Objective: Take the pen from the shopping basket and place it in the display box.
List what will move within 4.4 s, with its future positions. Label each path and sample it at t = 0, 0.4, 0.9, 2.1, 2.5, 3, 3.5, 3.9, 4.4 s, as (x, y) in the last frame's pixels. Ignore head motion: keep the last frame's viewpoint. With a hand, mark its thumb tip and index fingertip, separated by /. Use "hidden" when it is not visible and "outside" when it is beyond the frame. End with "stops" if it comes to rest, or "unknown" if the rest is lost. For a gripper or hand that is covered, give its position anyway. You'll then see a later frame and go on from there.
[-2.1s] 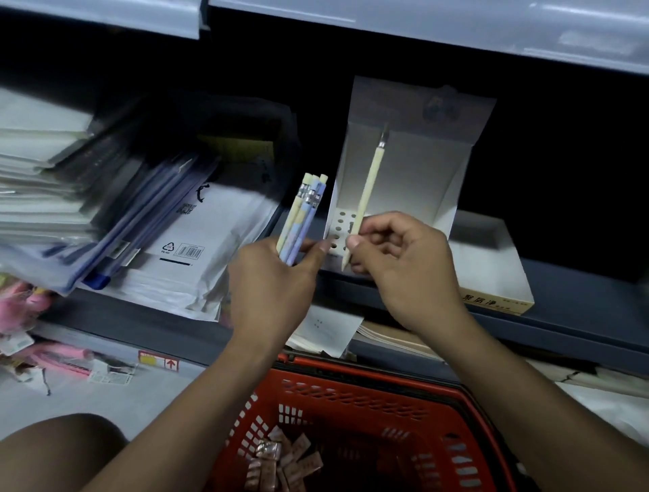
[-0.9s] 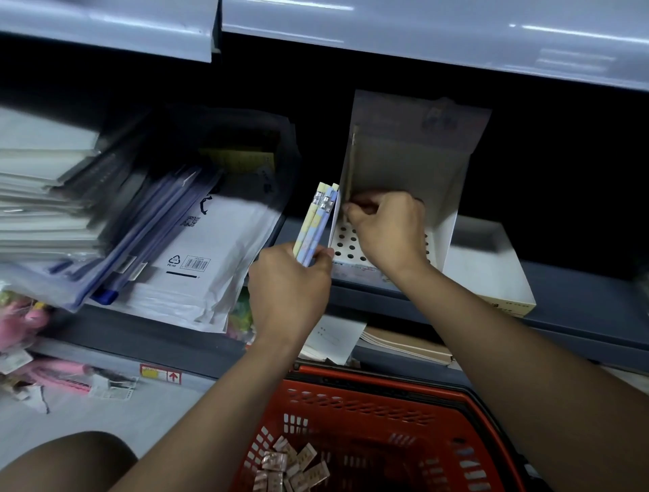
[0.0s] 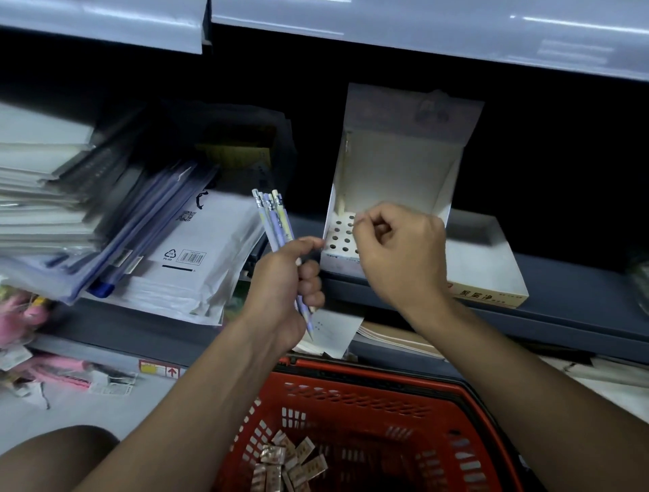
bunch of pastel pens: (284, 254) (343, 306) (366, 332) (344, 288) (336, 274) (333, 275) stops
purple pen: hidden (360, 294) (395, 318) (413, 282) (426, 200) (391, 155) (377, 157) (369, 162) (357, 175)
left hand: (313, 248)/(323, 246) (377, 290)/(401, 272) (396, 314)/(428, 306) (370, 297)/(378, 312) (322, 281)/(340, 248) (314, 278)/(338, 242) (311, 278)/(337, 241) stops
right hand: (364, 213)/(363, 235) (392, 308)/(386, 328) (391, 334)/(391, 348) (400, 298)/(405, 303) (397, 238)/(407, 236) (377, 188)/(376, 189) (367, 189)/(362, 187) (362, 192)/(357, 192) (351, 197)/(349, 208)

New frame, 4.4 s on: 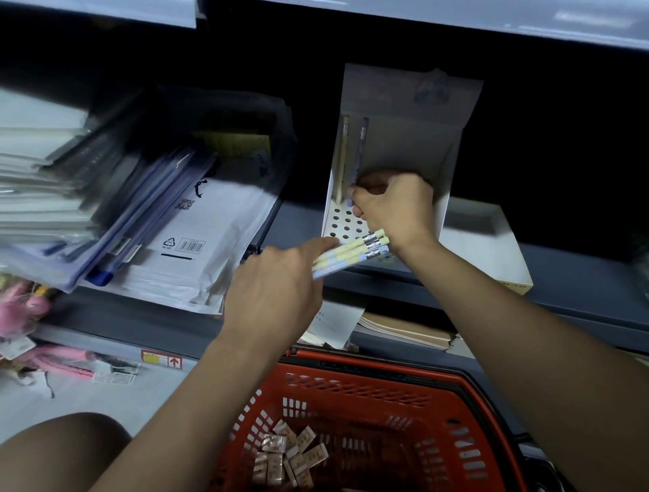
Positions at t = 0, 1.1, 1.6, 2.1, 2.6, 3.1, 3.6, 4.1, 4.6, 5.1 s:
bunch of pastel pens: (330, 262) (300, 235) (350, 301) (375, 322) (368, 322) (367, 307) (364, 286) (341, 269) stops
yellow pen: hidden hidden hidden (394, 314) (405, 314) (426, 295) (426, 249) (411, 172) (397, 145) (401, 148)
left hand: (310, 264)/(337, 228) (327, 236)/(343, 247) (386, 278)/(413, 271) (408, 301)/(435, 297) (399, 304)/(422, 302) (397, 323)/(393, 333) (399, 298)/(403, 315) (327, 278)/(352, 236) (324, 272)/(349, 235) (327, 269)/(350, 233)
right hand: (353, 185)/(351, 196) (383, 194)/(373, 184) (410, 296)/(411, 282) (393, 329)/(392, 334) (390, 330)/(393, 340) (410, 312)/(415, 316) (407, 284)/(415, 279) (396, 197)/(404, 194) (387, 179)/(382, 192) (392, 182)/(390, 194)

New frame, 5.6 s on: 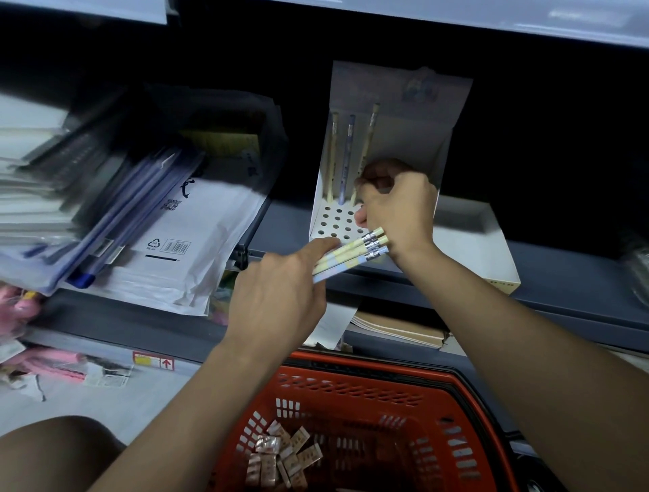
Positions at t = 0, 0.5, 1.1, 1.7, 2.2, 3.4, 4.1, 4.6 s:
bunch of pastel pens: (330, 264) (332, 265) (328, 256) (309, 281) (323, 297) (310, 294) (291, 271) (307, 273)
purple pen: hidden hidden hidden (318, 294) (334, 309) (333, 328) (354, 322) (368, 325)
left hand: (317, 272)/(339, 231) (317, 272)/(341, 233) (316, 260)/(330, 238) (347, 269)/(375, 251) (358, 291)/(382, 281) (331, 256)/(349, 288) (336, 282)/(335, 290) (355, 288)/(357, 297)
right hand: (368, 183)/(361, 193) (354, 188)/(351, 192) (366, 183)/(364, 186) (376, 281)/(374, 284) (351, 360)/(369, 356) (353, 406)/(355, 376) (364, 386)/(362, 371) (364, 367)/(369, 363)

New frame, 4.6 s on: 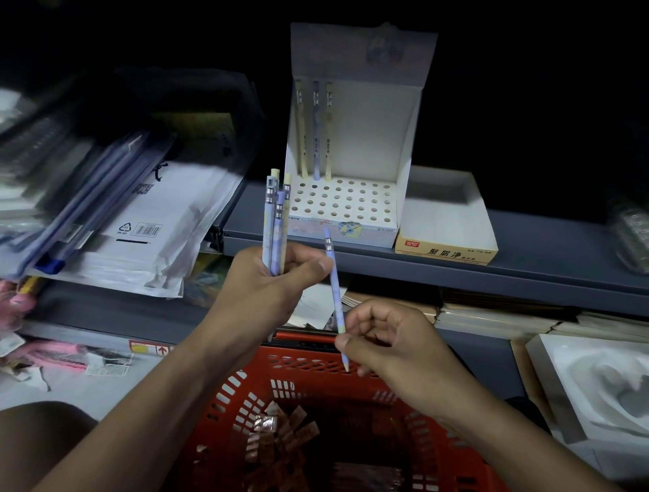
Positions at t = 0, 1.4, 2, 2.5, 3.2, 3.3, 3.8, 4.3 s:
bunch of pastel pens: (275, 249) (294, 231) (296, 230) (296, 228) (293, 221) (290, 210) (311, 247) (331, 272)
purple pen: (337, 297) (360, 116) (345, 122) (344, 123) (343, 133) stops
yellow pen: hidden hidden hidden hidden hidden hidden (323, 236) (346, 263)
light blue pen: hidden hidden hidden hidden hidden hidden (301, 240) (319, 273)
left hand: (324, 261)/(327, 270) (281, 243)/(301, 204) (281, 242)/(299, 203) (281, 242)/(300, 204) (306, 226)/(300, 242) (302, 218)/(298, 234) (328, 232)/(357, 226) (348, 256)/(380, 254)
right hand: (338, 341)/(343, 336) (354, 139)/(355, 152) (344, 148)/(342, 158) (345, 149)/(347, 162) (363, 174)/(359, 183) (358, 172)/(355, 170) (354, 267)/(346, 276) (347, 284)/(350, 294)

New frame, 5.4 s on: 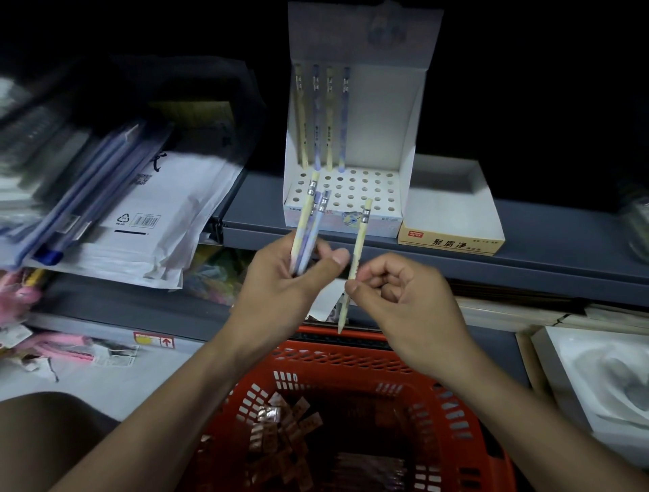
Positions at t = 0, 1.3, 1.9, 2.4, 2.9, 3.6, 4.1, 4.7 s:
bunch of pastel pens: (305, 238) (310, 229) (310, 225) (308, 224) (308, 224) (302, 216) (306, 240) (335, 265)
yellow pen: (356, 264) (388, 133) (366, 96) (362, 107) (361, 121) stops
light blue pen: hidden hidden hidden hidden hidden hidden (307, 245) (342, 268)
left hand: (339, 249)/(332, 270) (294, 241)/(313, 191) (283, 235)/(308, 182) (282, 233)/(307, 180) (282, 235)/(307, 180) (291, 228)/(304, 189) (320, 228)/(341, 237) (347, 254)/(371, 254)
right hand: (348, 283)/(354, 287) (376, 156)/(380, 157) (366, 125)/(358, 134) (371, 137)/(368, 131) (369, 162)/(367, 154) (381, 148)/(363, 160) (349, 271)/(340, 277) (342, 284)/(342, 285)

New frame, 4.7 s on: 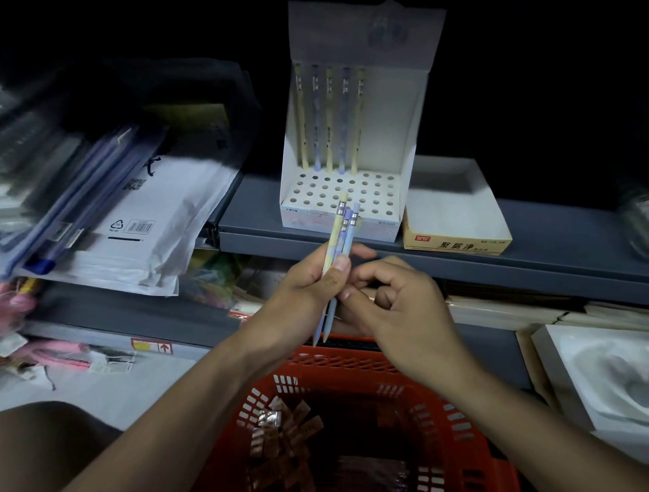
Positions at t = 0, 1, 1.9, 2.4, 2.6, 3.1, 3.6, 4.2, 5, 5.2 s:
bunch of pastel pens: (334, 269) (267, 203) (296, 219) (296, 216) (295, 217) (292, 213) (269, 176) (266, 174) (271, 172) (274, 178)
light blue pen: (341, 272) (343, 278) (320, 112) (306, 112) (302, 118) (298, 127) (287, 119) stops
purple pen: hidden hidden hidden hidden hidden hidden (277, 181) (271, 185) (309, 180) (336, 152)
left hand: (346, 258)/(370, 256) (276, 216)/(277, 203) (267, 234)/(297, 197) (265, 229)/(294, 189) (265, 230)/(294, 189) (270, 227)/(290, 194) (274, 188)/(294, 194) (268, 185)/(297, 172) (272, 191)/(303, 191) (269, 196)/(294, 211)
right hand: (341, 288)/(341, 289) (338, 290)/(343, 294) (317, 128)/(322, 141) (308, 124)/(309, 139) (300, 137)/(307, 150) (303, 157)/(304, 163) (313, 180)/(310, 186) (284, 220)/(271, 214) (307, 197)/(309, 198) (332, 166)/(334, 170)

